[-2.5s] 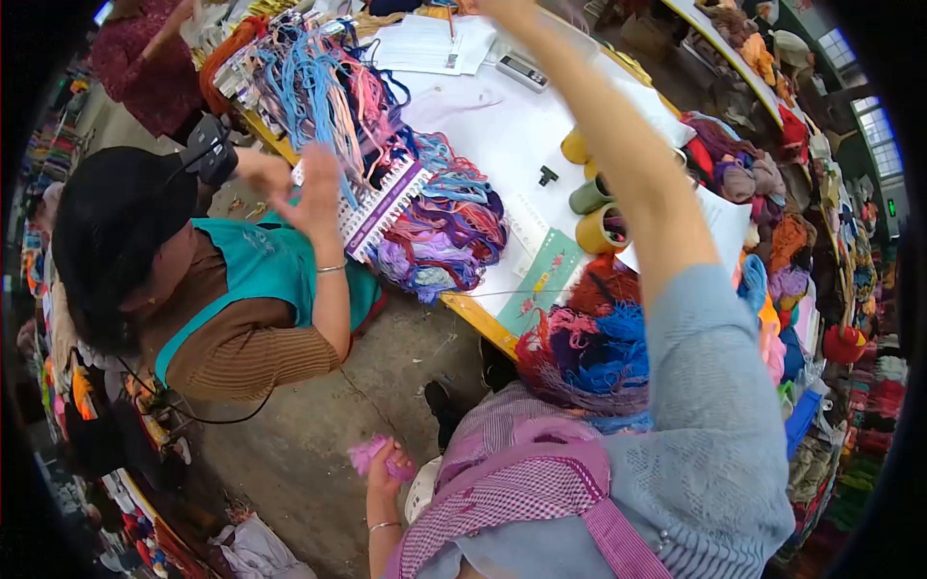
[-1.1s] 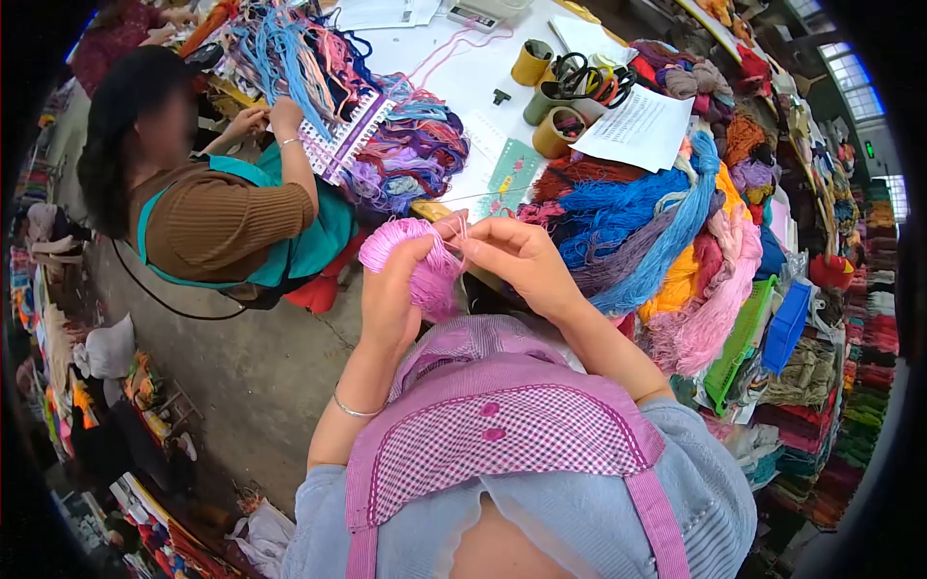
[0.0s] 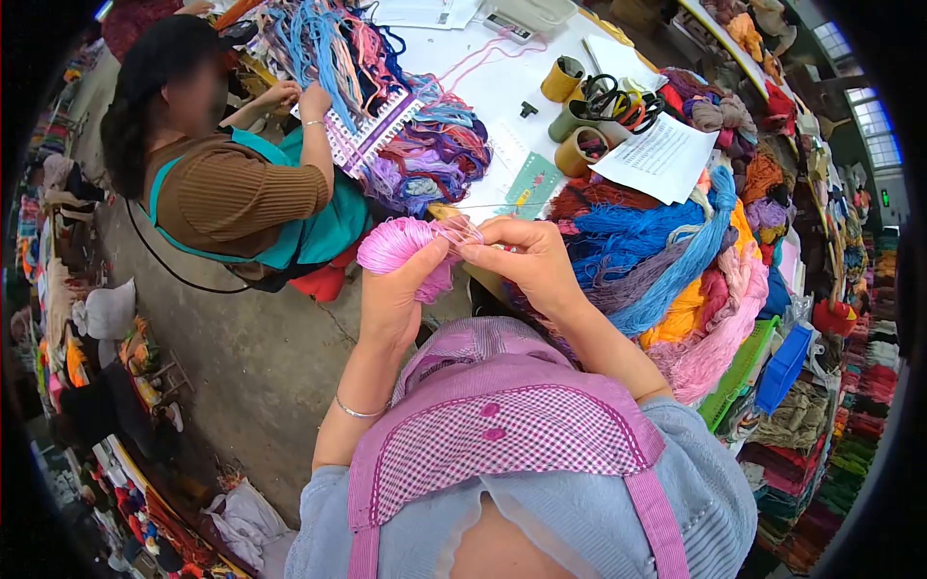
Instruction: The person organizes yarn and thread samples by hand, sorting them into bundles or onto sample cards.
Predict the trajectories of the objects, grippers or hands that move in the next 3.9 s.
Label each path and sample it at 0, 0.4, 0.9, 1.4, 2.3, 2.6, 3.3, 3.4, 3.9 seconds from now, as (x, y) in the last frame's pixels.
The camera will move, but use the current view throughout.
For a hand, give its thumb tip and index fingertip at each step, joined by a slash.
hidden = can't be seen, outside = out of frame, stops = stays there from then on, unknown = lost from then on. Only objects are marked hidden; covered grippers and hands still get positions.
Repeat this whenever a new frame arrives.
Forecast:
pink thread skein: (406, 255) (400, 256) (395, 251) (394, 247) (358, 352) (352, 370) (395, 264) (392, 248) (442, 253)
pink thread strand: hidden hidden hidden (450, 223) hidden hidden (482, 54) stops
left hand: (444, 242)/(447, 225) (430, 240)/(441, 229) (429, 233)/(437, 219) (427, 227)/(434, 217) unknown
right hand: (474, 257)/(470, 252) (463, 251)/(459, 252) (461, 247)/(448, 243) (449, 251)/(443, 248) unknown

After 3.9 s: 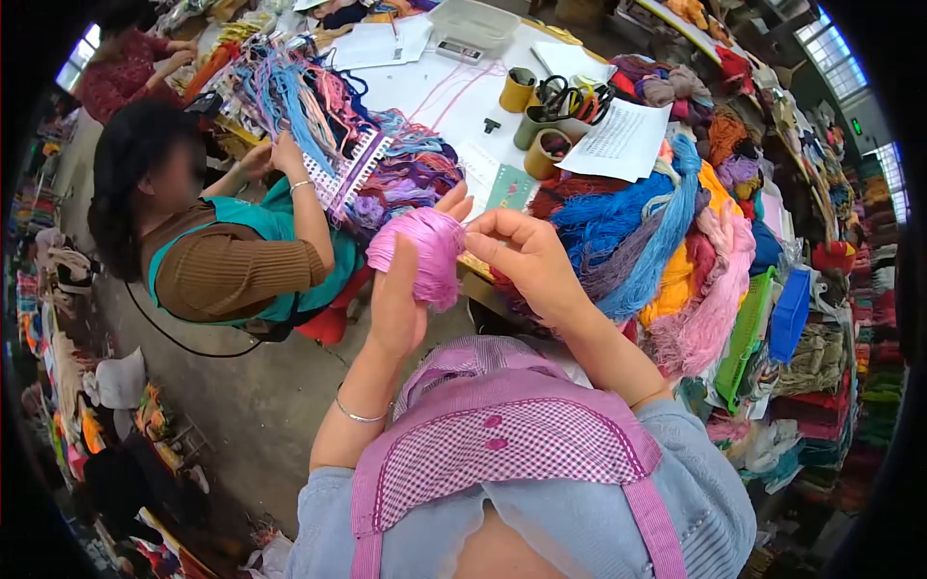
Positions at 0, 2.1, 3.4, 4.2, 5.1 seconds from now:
pink thread skein: (420, 252) (328, 414) (364, 214) (372, 260) (380, 237)
left hand: (406, 225)/(454, 198) (321, 393)/(325, 387) (347, 203)/(387, 181) (398, 242)/(408, 222) (395, 214)/(405, 201)
right hand: (471, 243)/(467, 244) outside (411, 219)/(411, 211) (427, 247)/(423, 248) (428, 216)/(417, 225)

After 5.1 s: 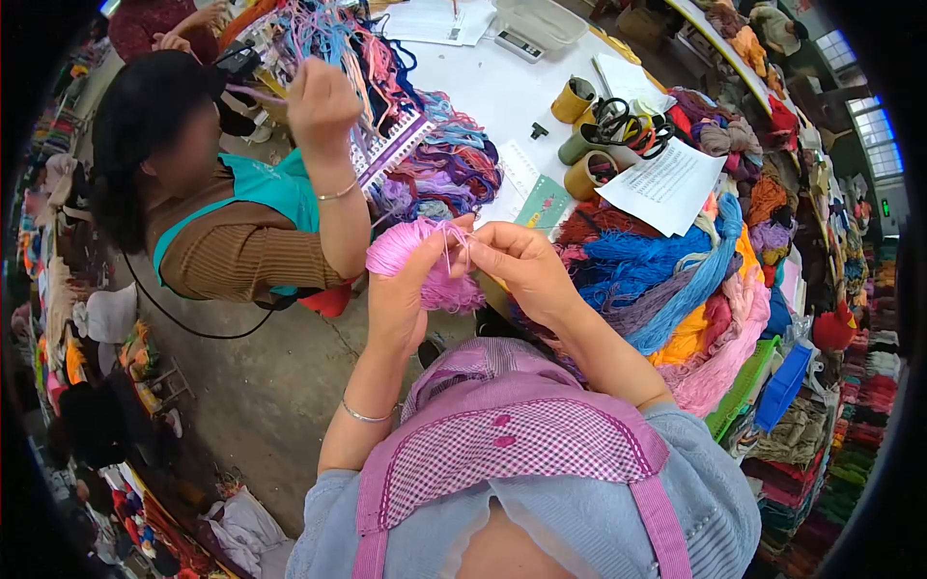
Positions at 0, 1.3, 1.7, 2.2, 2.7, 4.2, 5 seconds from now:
pink thread skein: (420, 261) hidden (396, 393) (410, 318) (426, 332) (397, 285) (399, 269)
handwritten paper notepad: (629, 83) (629, 83) (629, 83) (629, 83) (630, 86) (427, 23) (418, 22)
pink thread strand: (458, 240) hidden (496, 80) stops

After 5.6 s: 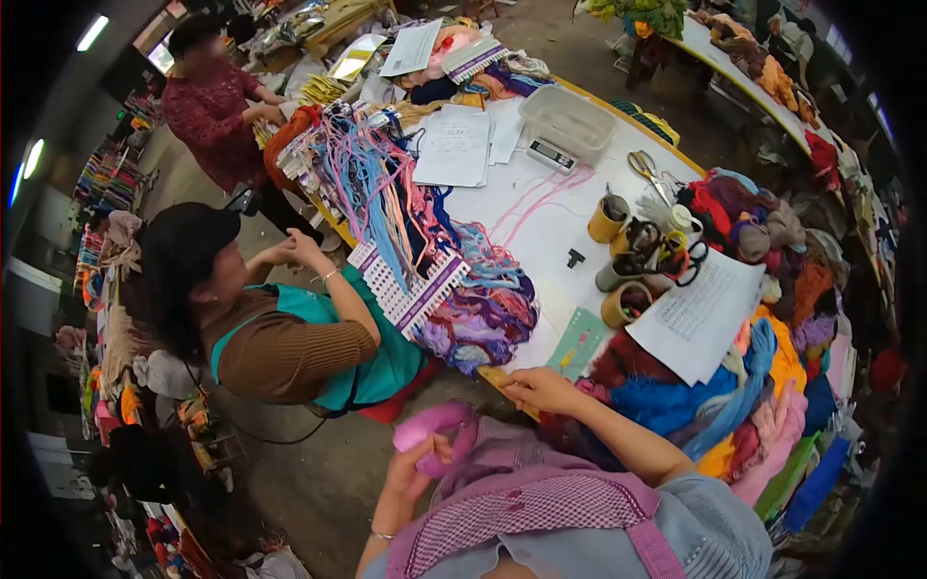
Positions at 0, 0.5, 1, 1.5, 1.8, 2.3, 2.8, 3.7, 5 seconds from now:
pink thread skein: (435, 434) (408, 512) (403, 521) (410, 513) (412, 502) (412, 485) (390, 472) (354, 518) (403, 508)
pink thread strand: hidden hidden hidden hidden (472, 514) (466, 499) (428, 482) hidden (412, 384)
left hand: (424, 442)/(441, 439) (416, 554)/(444, 454) (417, 519)/(444, 510) (437, 519)/(457, 494) (443, 511)/(462, 490) (445, 486)/(459, 471) (384, 451)/(393, 459) (359, 499)/(364, 499) (414, 501)/(435, 491)
right hand: (507, 390)/(503, 388) (462, 487)/(460, 482) (458, 535)/(450, 528) (457, 521)/(449, 514) (458, 517)/(454, 506) (467, 495)/(461, 491) (455, 464)/(448, 467) (414, 78)/(417, 69) (453, 514)/(446, 508)

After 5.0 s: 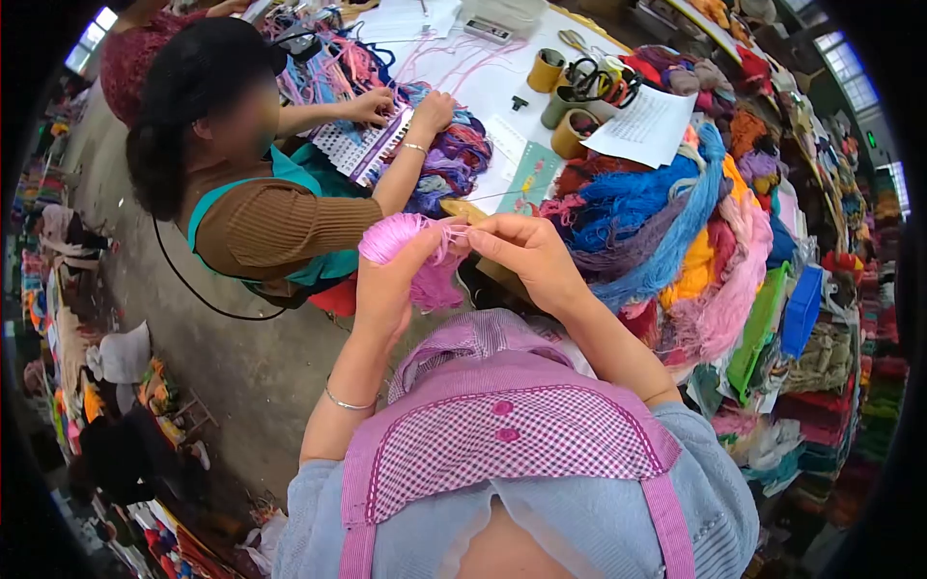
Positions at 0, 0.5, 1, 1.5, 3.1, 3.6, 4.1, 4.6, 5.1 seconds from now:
pink thread skein: (411, 255) (418, 265) (397, 254) (407, 257) (355, 405) (388, 296) (367, 239) (384, 271) (361, 273)
pink thread strand: hidden hidden hidden (447, 229) outside (426, 65) (436, 57) stops
left hand: (426, 228)/(448, 219) (449, 244)/(459, 228) (425, 234)/(437, 221) (438, 241)/(447, 220) (351, 383)/(357, 386) (359, 341)/(369, 341) (347, 215)/(378, 194) (354, 251)/(403, 216) (400, 251)/(411, 236)
right hand: (477, 238)/(464, 244) (474, 254)/(463, 256) (459, 244)/(445, 242) (461, 242)/(446, 243) outside (388, 131)/(390, 126) (422, 189)/(421, 191) (416, 259)/(414, 263) (430, 264)/(420, 262)

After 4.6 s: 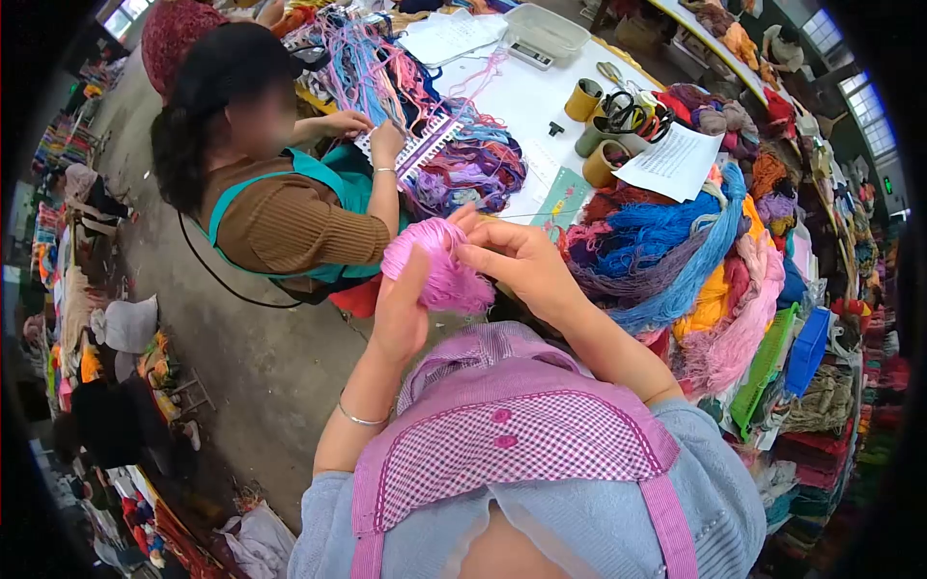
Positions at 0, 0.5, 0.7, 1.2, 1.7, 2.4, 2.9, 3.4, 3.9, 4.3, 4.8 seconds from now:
pink thread skein: (435, 263) (412, 263) (411, 249) (423, 287) (368, 387) (422, 303) (430, 259) (448, 272) (450, 252) (444, 237) (427, 287)
pink thread strand: hidden (466, 249) (463, 237) (510, 172) (561, 17) (516, 83) stops
pink thread strand: hidden hidden hidden hidden hidden hidden hidden hidden hidden (480, 226) (507, 156)
left hand: (413, 239)/(456, 215) (453, 246)/(463, 235) (449, 237)/(459, 225) (374, 311)/(384, 308) (372, 375)/(379, 374) (393, 337)/(404, 340) (388, 234)/(448, 216) (443, 237)/(476, 230) (466, 230)/(487, 221) (471, 220)/(484, 209) (362, 303)/(367, 304)
right hand: (466, 257)/(461, 261) (478, 262)/(468, 260) (480, 252)/(470, 250) (535, 121)/(540, 132) outside (495, 124)/(493, 122) (456, 251)/(457, 254) (488, 258)/(477, 264) (495, 236)/(481, 240) (491, 234)/(482, 235) (557, 90)/(560, 99)

